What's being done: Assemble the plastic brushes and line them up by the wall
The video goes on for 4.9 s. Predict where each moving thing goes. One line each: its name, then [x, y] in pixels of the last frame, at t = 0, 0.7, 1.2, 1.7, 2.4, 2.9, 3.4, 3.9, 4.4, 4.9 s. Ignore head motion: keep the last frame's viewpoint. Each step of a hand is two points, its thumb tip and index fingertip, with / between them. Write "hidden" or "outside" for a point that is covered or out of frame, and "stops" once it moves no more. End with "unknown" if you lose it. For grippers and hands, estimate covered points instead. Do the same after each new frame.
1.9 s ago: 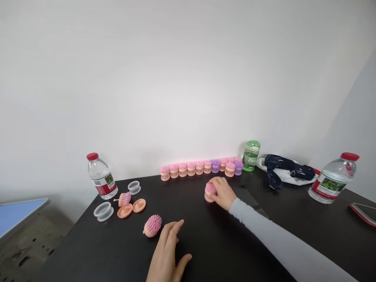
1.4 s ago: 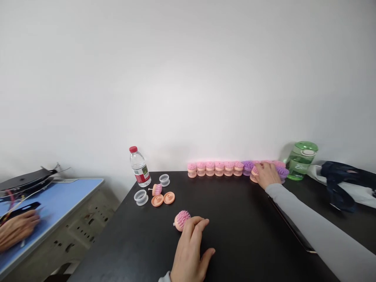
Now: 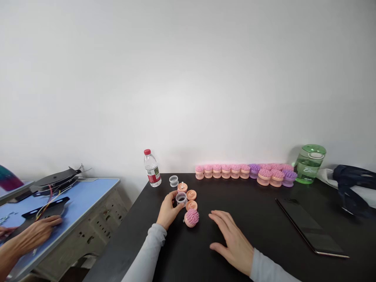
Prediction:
pink bristle brush head: [192, 218] [214, 220] [229, 234] [232, 248] [232, 238] [229, 239] [231, 237] [230, 233] [231, 237] [233, 240]
clear plastic brush body: [182, 199] [195, 210] [215, 232] [216, 240] [218, 234] [215, 234] [217, 233] [217, 232] [217, 233] [219, 236]
left hand: [182, 199]/[180, 192] [199, 216]/[196, 201] [228, 248]/[223, 226] [222, 238]/[226, 237] [230, 249]/[224, 229] [223, 234]/[224, 230] [228, 247]/[223, 227] [229, 249]/[221, 224] [228, 243]/[223, 227] [232, 257]/[225, 234]
right hand: [216, 244]/[209, 218] [213, 229]/[215, 215] [226, 246]/[228, 229] [231, 252]/[225, 241] [226, 247]/[225, 230] [228, 259]/[226, 225] [229, 249]/[224, 231] [228, 244]/[225, 223] [231, 245]/[225, 232] [226, 249]/[228, 236]

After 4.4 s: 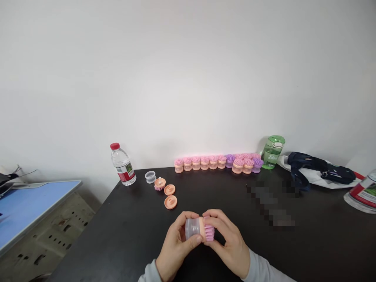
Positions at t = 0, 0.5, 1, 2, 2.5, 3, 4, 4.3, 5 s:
pink bristle brush head: [207, 230] [209, 232] [208, 227] [208, 229] [208, 226] [206, 233] [137, 199] [138, 198] [136, 201]
clear plastic brush body: [193, 229] [194, 232] [195, 227] [196, 230] [196, 227] [193, 236] [146, 203] [147, 204] [141, 208]
left hand: [203, 237]/[199, 221] [207, 251]/[201, 229] [199, 235]/[198, 216] [201, 239]/[199, 229] [195, 225]/[195, 220] [207, 250]/[203, 227] [141, 196]/[141, 191] [141, 196]/[141, 191] [146, 201]/[137, 197]
right hand: [207, 237]/[201, 226] [202, 243]/[204, 228] [205, 238]/[205, 221] [205, 227]/[205, 228] [204, 230]/[205, 222] [205, 237]/[206, 233] [211, 220]/[206, 206] [212, 222]/[206, 208] [181, 193]/[177, 189]

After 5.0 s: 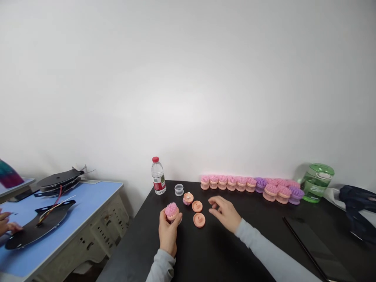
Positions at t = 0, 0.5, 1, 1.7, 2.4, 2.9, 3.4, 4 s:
pink bristle brush head: [172, 211] [175, 212] [180, 213] [210, 204] [232, 200] hidden hidden [242, 208]
clear plastic brush body: [176, 218] [181, 218] [190, 215] [222, 206] [246, 203] hidden hidden [258, 211]
round peach plastic cap: [197, 206] [197, 206] [205, 204] [229, 207] [262, 203] [270, 208] [268, 206] [270, 211]
left hand: [181, 213]/[172, 206] [183, 213]/[175, 206] [189, 214]/[181, 206] [223, 206]/[214, 196] [255, 210]/[229, 188] unknown
right hand: [212, 211]/[208, 206] [201, 209]/[196, 199] [208, 208]/[203, 204] [227, 217]/[226, 199] [262, 220]/[259, 190] [278, 223]/[261, 202] [276, 226]/[262, 193] [299, 221]/[260, 212]

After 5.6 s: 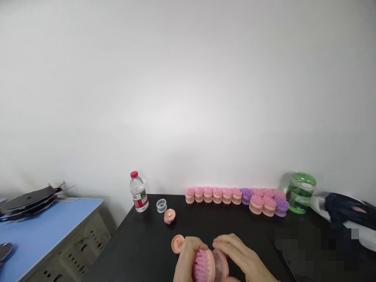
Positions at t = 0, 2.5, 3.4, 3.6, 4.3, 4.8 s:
pink bristle brush head: [203, 266] [242, 204] stops
clear plastic brush body: [218, 266] [242, 210] stops
clear plastic brush body: [162, 205] [166, 222] [162, 234] [181, 255] [187, 265] [184, 269]
round peach plastic cap: [225, 265] [241, 213] stops
round peach plastic cap: [178, 244] [178, 244] [197, 250] [207, 255] [201, 264] [192, 268]
right hand: outside/[212, 252] [207, 281]/[198, 270] [203, 261]/[196, 240] [214, 268]/[204, 242] [209, 281]/[194, 252] outside/[192, 260]

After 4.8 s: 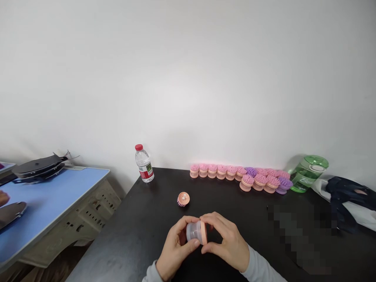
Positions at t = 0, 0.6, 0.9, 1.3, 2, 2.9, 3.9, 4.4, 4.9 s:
pink bristle brush head: [183, 200] [183, 200] [183, 200] [183, 200] [183, 200] [183, 200] [195, 211] [197, 221] [197, 226]
clear plastic brush body: [194, 232] [194, 237] [193, 239] [194, 242] [194, 233] [185, 232] [177, 213] [185, 222] [185, 225]
round peach plastic cap: [203, 233] [203, 236] [203, 238] [204, 240] [204, 231] [194, 226] [169, 213] [178, 222] [178, 226]
left hand: [201, 242]/[200, 223] [202, 241]/[201, 230] [201, 242]/[202, 234] [200, 236]/[202, 241] [205, 243]/[200, 224] [198, 234]/[193, 224] [173, 212]/[176, 207] [188, 230]/[184, 214] [189, 231]/[188, 216]
right hand: [198, 251]/[199, 224] [203, 254]/[198, 222] [203, 252]/[197, 227] [203, 257]/[197, 235] [206, 238]/[203, 214] [196, 232]/[190, 210] [194, 222]/[192, 208] [202, 229]/[192, 215] [198, 240]/[193, 223]

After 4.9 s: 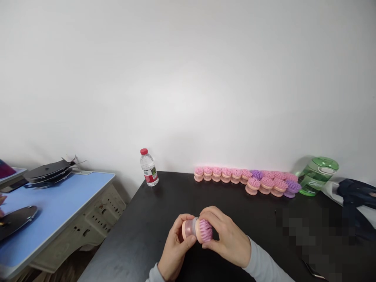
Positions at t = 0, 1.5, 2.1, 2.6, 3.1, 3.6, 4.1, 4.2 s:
pink bristle brush head: [204, 231] [208, 233] [232, 226] [236, 215] [240, 214] [239, 216] [233, 222] [231, 220]
clear plastic brush body: [192, 230] [195, 235] [214, 223] [219, 214] [224, 212] [223, 213] [221, 220] [220, 219]
round peach plastic cap: [185, 230] [189, 235] [204, 222] [210, 214] [214, 210] [214, 211] hidden hidden
left hand: [196, 236]/[194, 220] [204, 242]/[202, 227] [225, 240]/[213, 212] [226, 225]/[220, 205] [223, 226]/[219, 198] [217, 214]/[220, 203] [220, 223]/[227, 216] [220, 220]/[225, 214]
right hand: [206, 245]/[199, 227] [201, 246]/[205, 233] [230, 250]/[223, 206] [226, 236]/[226, 202] [232, 223]/[233, 210] [231, 226]/[233, 210] [232, 236]/[232, 219] [232, 236]/[229, 216]

